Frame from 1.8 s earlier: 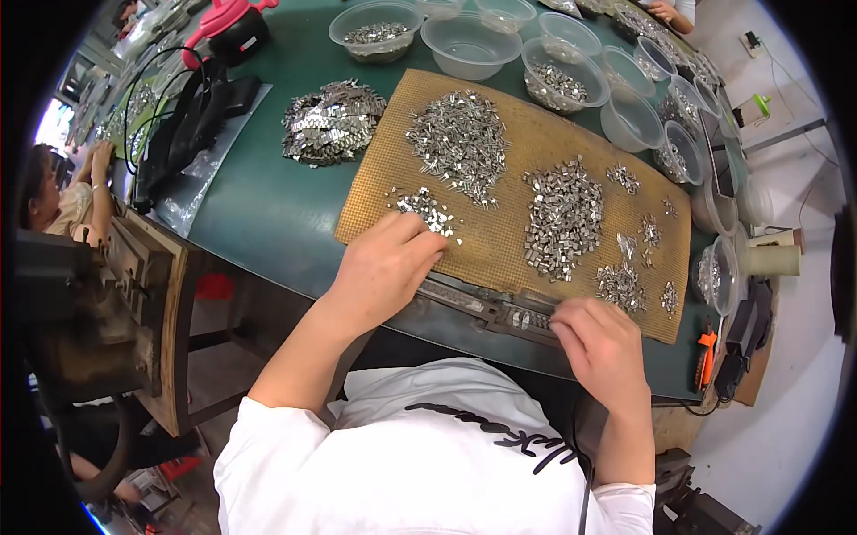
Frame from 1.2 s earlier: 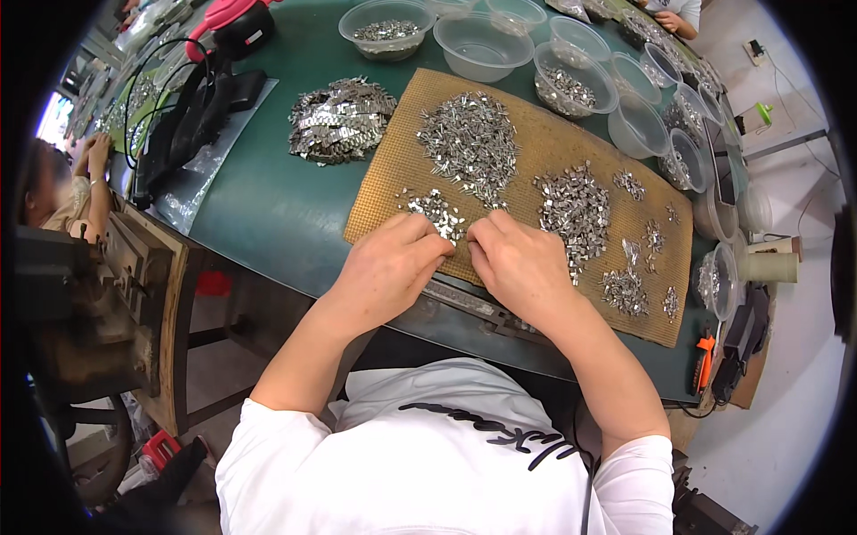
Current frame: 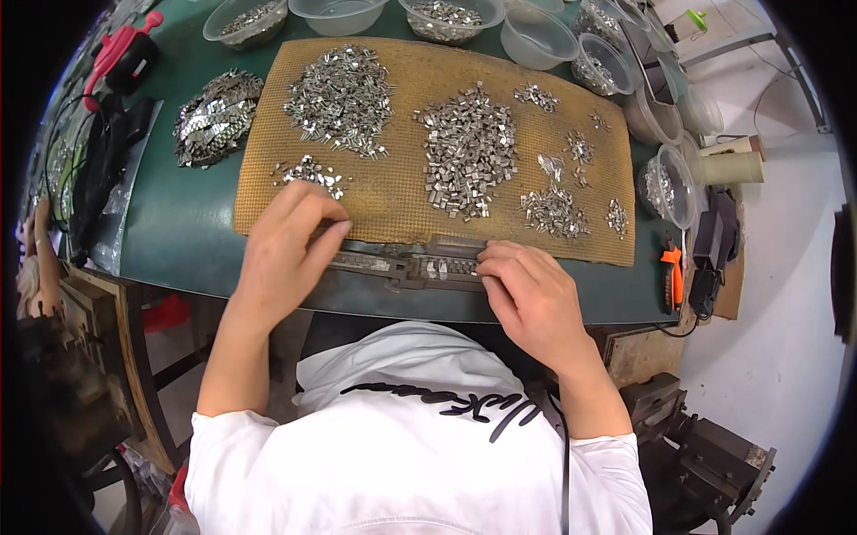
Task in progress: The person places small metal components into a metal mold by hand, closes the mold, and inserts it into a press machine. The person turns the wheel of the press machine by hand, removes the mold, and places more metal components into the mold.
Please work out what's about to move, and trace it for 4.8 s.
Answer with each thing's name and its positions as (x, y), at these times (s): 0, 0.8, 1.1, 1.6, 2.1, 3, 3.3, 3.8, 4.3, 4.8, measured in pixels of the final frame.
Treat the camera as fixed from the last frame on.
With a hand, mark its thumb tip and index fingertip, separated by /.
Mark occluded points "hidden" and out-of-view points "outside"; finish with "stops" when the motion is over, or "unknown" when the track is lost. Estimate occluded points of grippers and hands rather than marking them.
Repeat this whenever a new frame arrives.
left hand: (338, 229)/(332, 219) (429, 267)/(435, 252) (311, 235)/(310, 223) (304, 235)/(299, 223) (297, 235)/(292, 223) (326, 189)/(325, 180) (331, 172)/(329, 165) (378, 222)/(375, 210) (450, 282)/(455, 269) (423, 307)/(411, 292)
right hand: (486, 280)/(489, 271) (473, 271)/(483, 261) (467, 287)/(481, 278) (351, 191)/(341, 185) (337, 190)/(334, 182) (478, 257)/(481, 249) (478, 280)/(481, 272) (470, 283)/(473, 272) (481, 281)/(484, 269) (452, 229)/(436, 200)

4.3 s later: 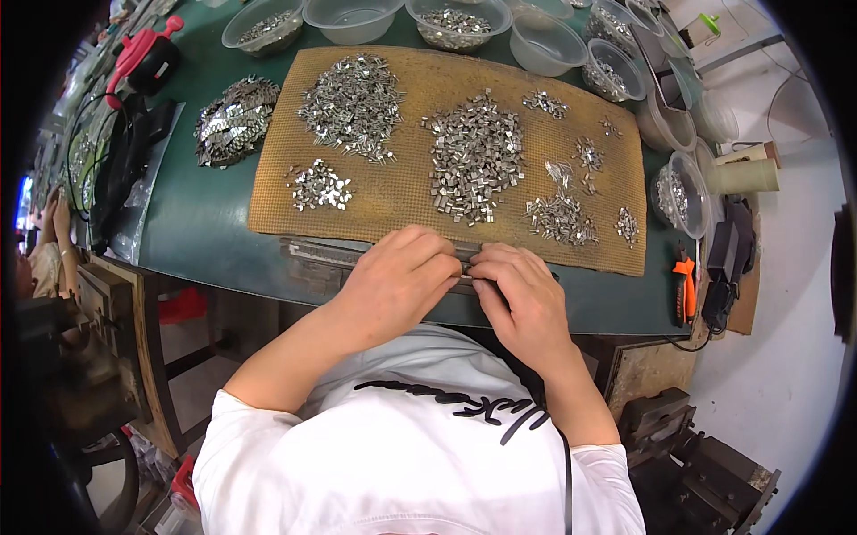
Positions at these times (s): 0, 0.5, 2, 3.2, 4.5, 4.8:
left hand: (447, 281)/(451, 268) (417, 302)/(404, 287) (448, 218)/(447, 205) (474, 247)/(478, 233) (483, 249)/(491, 240) (504, 273)/(513, 260)
right hand: (478, 281)/(480, 269) (447, 229)/(431, 200) (524, 244)/(533, 240) (523, 233)/(526, 227) (528, 240)/(531, 227) (524, 232)/(529, 226)

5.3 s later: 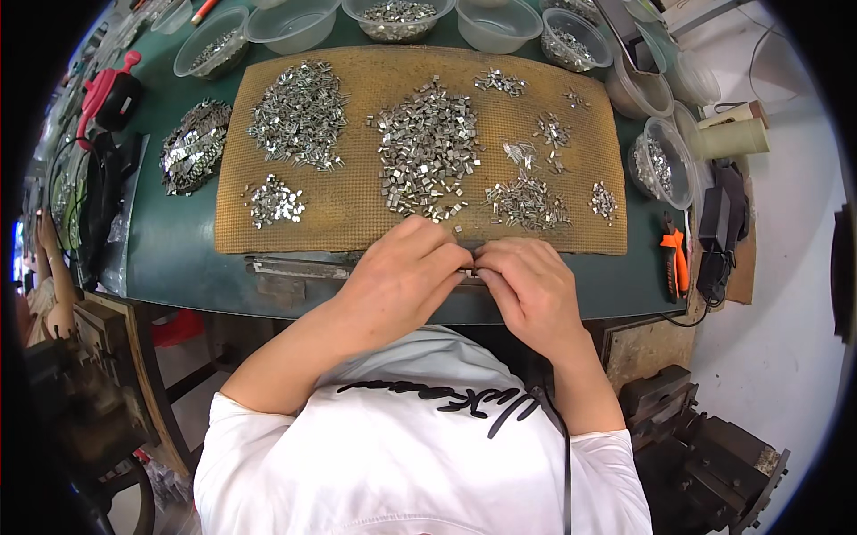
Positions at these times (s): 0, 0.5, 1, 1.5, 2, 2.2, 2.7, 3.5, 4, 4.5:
left hand: (453, 278)/(461, 263) (426, 243)/(430, 230) (439, 233)/(437, 222) (403, 239)/(403, 223) (445, 276)/(448, 265) (447, 275)/(452, 264) (426, 235)/(429, 224) (383, 267)/(373, 256) (398, 297)/(400, 288) (375, 251)/(371, 235)
right hand: (484, 271)/(486, 263) (477, 274)/(481, 265) (458, 235)/(467, 227) (467, 241)/(472, 232) (465, 239)/(465, 233) (466, 239)/(468, 231) (469, 259)/(474, 249) (444, 240)/(449, 227) (489, 271)/(489, 266) (439, 275)/(434, 267)

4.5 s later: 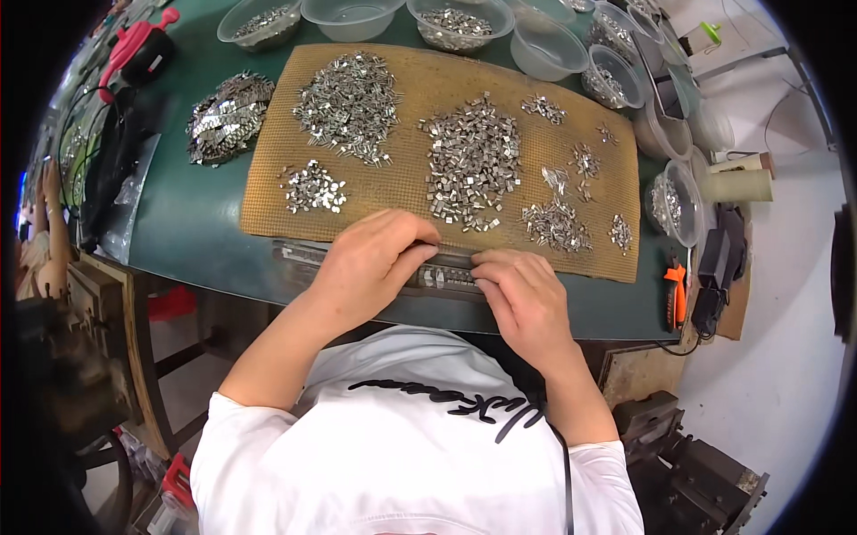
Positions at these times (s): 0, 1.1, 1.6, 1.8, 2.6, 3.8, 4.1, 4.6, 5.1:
left hand: (429, 251)/(430, 235) (438, 278)/(451, 259) (226, 473)/(344, 484) (230, 498)/(361, 523) (145, 449)/outside (402, 265)/(406, 250) (414, 265)/(417, 250) (406, 269)/(413, 253) (437, 272)/(443, 259)
right hand: (484, 282)/(482, 273) (497, 256)/(504, 249) (475, 277)/(476, 267) (502, 245)/(503, 235) (494, 251)/(501, 241) (497, 215)/(505, 213) (507, 234)/(513, 231) (457, 283)/(453, 261) (518, 274)/(521, 262)

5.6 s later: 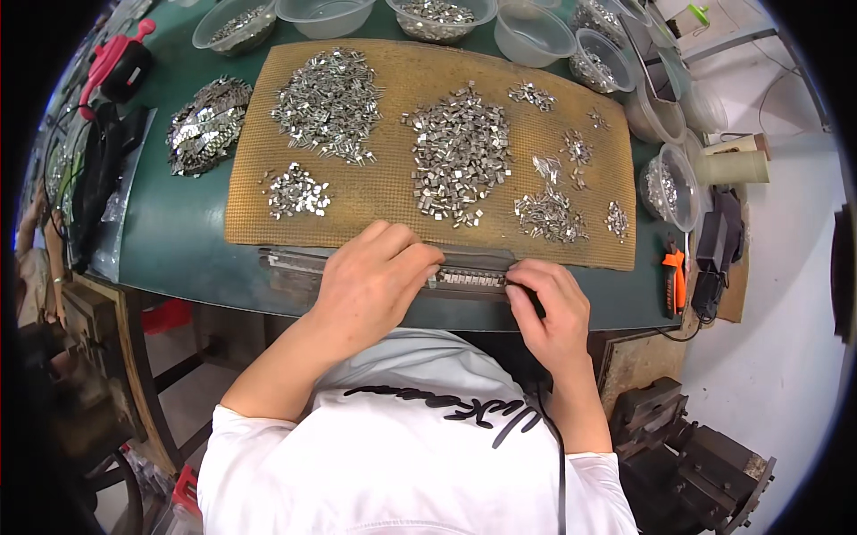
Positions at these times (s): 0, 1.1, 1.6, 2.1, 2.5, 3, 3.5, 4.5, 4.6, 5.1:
hinged metal mold: (453, 278) (453, 278) (453, 278) (427, 315) (442, 342) (534, 343) (455, 278) (454, 286) stops
left hand: (425, 269)/(431, 258) (431, 278)/(427, 260) (368, 287)/(356, 267) (283, 359)/(249, 338) (314, 454)/(278, 452) (504, 392)/(505, 376) (404, 303)/(406, 263) (406, 298)/(402, 262) (403, 297)/(401, 263) (401, 293)/(402, 264)
right hand: (506, 287)/(511, 277) (499, 280)/(506, 273) (477, 279)/(480, 269) (517, 340)/(515, 332) (533, 350)/(532, 333) (553, 356)/(555, 339) (526, 307)/(534, 289) (563, 105)/(560, 90) (547, 117)/(546, 93) (551, 108)/(550, 104)

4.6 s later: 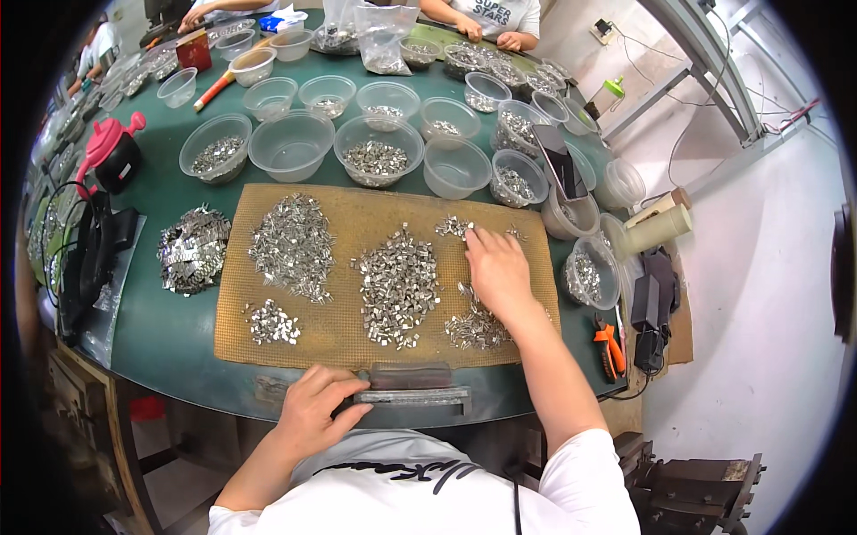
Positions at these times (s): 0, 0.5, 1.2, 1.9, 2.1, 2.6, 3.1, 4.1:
left hand: (367, 409)/(362, 386) (365, 406)/(364, 386) (345, 407)/(344, 391) (329, 308)/(325, 300) (321, 302)/(317, 293) (321, 314)/(321, 300) (329, 331)/(331, 319) (399, 445)/(394, 435)
right hand: (472, 253)/(470, 232) (474, 246)/(473, 242) (471, 252)/(474, 251) (482, 384)/(482, 378) (462, 399)/(465, 393) (457, 401)/(460, 396) (471, 394)/(468, 385) (526, 400)/(532, 387)

